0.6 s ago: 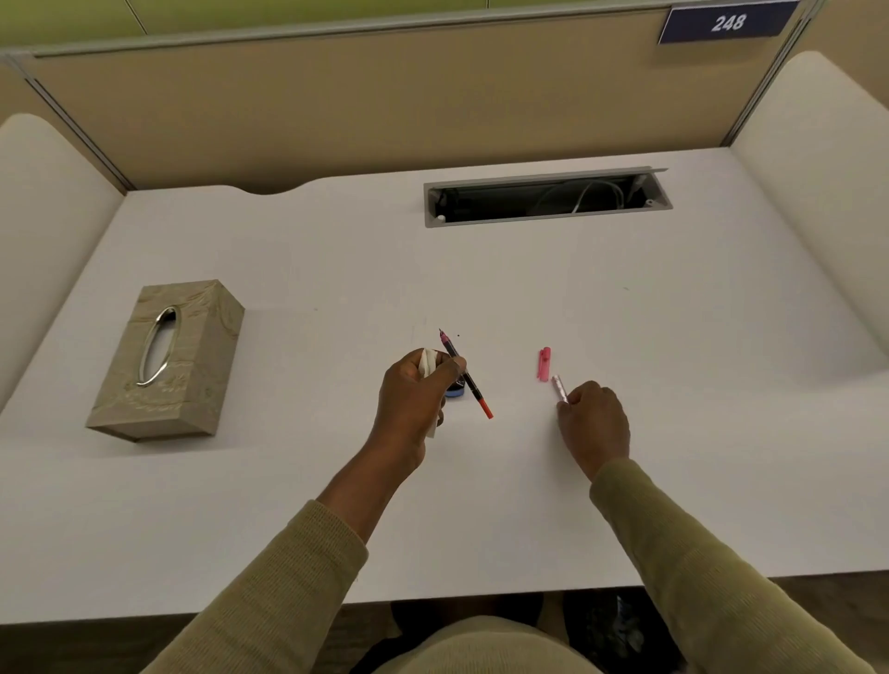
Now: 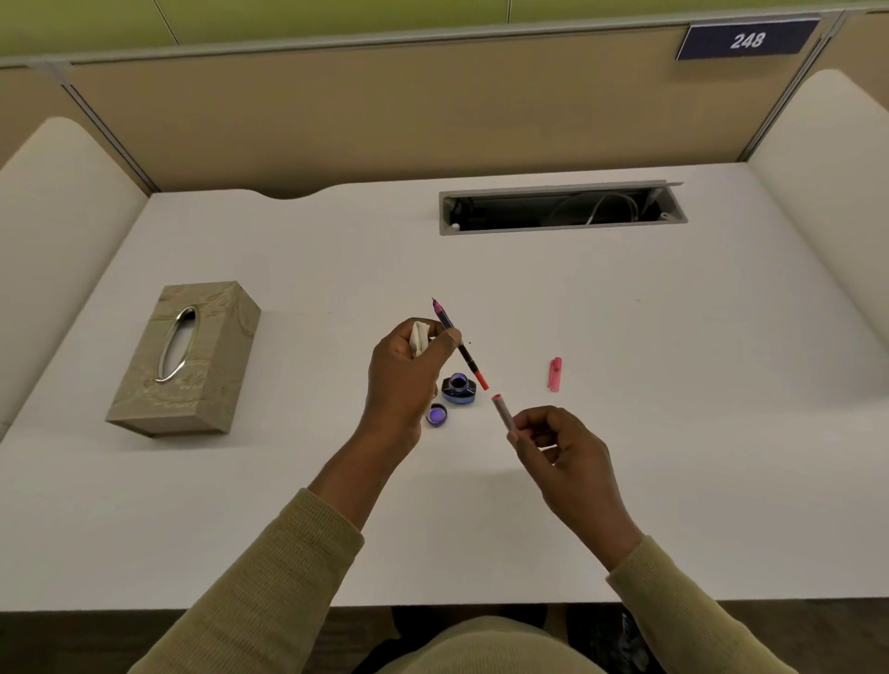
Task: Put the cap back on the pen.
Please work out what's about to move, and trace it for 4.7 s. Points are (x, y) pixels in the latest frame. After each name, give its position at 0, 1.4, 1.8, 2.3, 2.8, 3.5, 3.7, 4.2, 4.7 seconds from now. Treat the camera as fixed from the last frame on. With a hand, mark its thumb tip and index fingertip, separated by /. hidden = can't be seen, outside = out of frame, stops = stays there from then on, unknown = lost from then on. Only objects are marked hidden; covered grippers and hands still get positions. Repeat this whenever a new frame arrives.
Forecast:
fountain pen with pink nib section: (458, 343) (449, 371) (451, 373) (454, 374) (457, 375) (467, 376) (472, 377) (491, 384) (532, 391)
pale pink pen barrel: (506, 414) (473, 403) (472, 398) (489, 422) (490, 419) (496, 419) (488, 400) (520, 422) (553, 445)
used white tissue: (420, 339) (416, 380) (420, 384) (423, 386) (424, 389) (436, 389) (442, 390) (462, 397) (501, 395)
left hand: (454, 332)/(445, 346) (449, 372)/(447, 386) (453, 375)/(451, 386) (458, 382)/(451, 395) (457, 376)/(460, 390) (468, 379)/(466, 397) (473, 382)/(471, 397) (494, 393)/(487, 409) (532, 391)/(530, 406)
right hand: (516, 436)/(516, 429) (477, 411)/(478, 407) (475, 404)/(474, 409) (485, 393)/(461, 413) (487, 390)/(464, 411) (493, 386)/(469, 415) (483, 397)/(478, 406) (505, 404)/(498, 419) (544, 405)/(521, 420)

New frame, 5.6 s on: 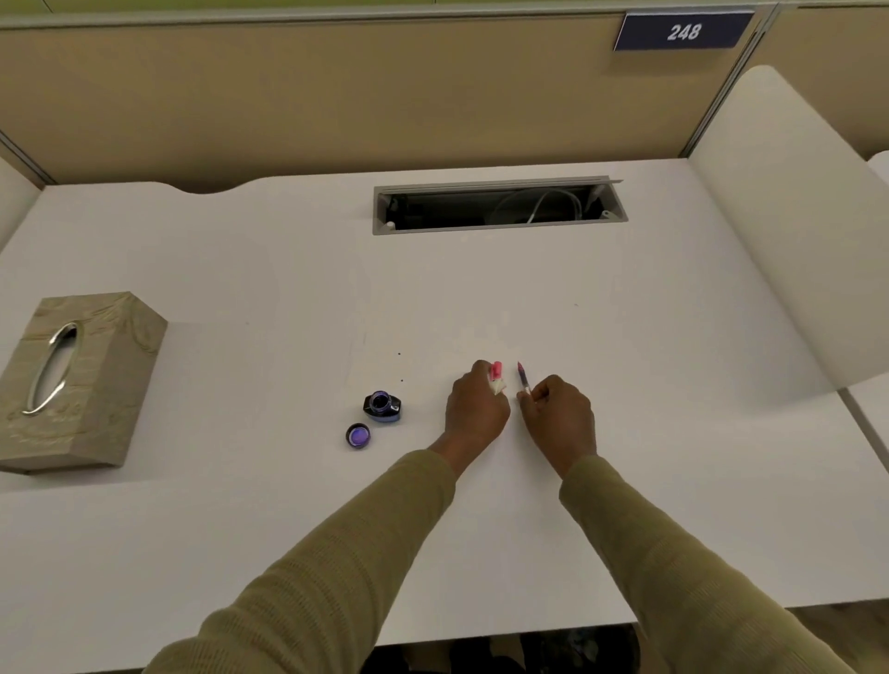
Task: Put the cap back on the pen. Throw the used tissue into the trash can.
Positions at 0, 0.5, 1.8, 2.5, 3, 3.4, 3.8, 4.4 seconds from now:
pale pink pen barrel: (528, 392) hidden hidden hidden (532, 414) stops
used white tissue: (497, 385) (513, 376) (494, 369) (480, 414) (483, 483) (527, 576) outside outside
left hand: (500, 393)/(493, 371) (520, 383)/(507, 365) (490, 367)/(501, 371) (491, 427)/(485, 379) (470, 480)/(483, 452) (543, 573)/(544, 577) outside outside
right hand: (527, 392)/(535, 403) (531, 384)/(534, 390) (506, 370)/(480, 377) (490, 395)/(474, 400) (495, 458)/(471, 463) (554, 562)/(537, 557) outside outside

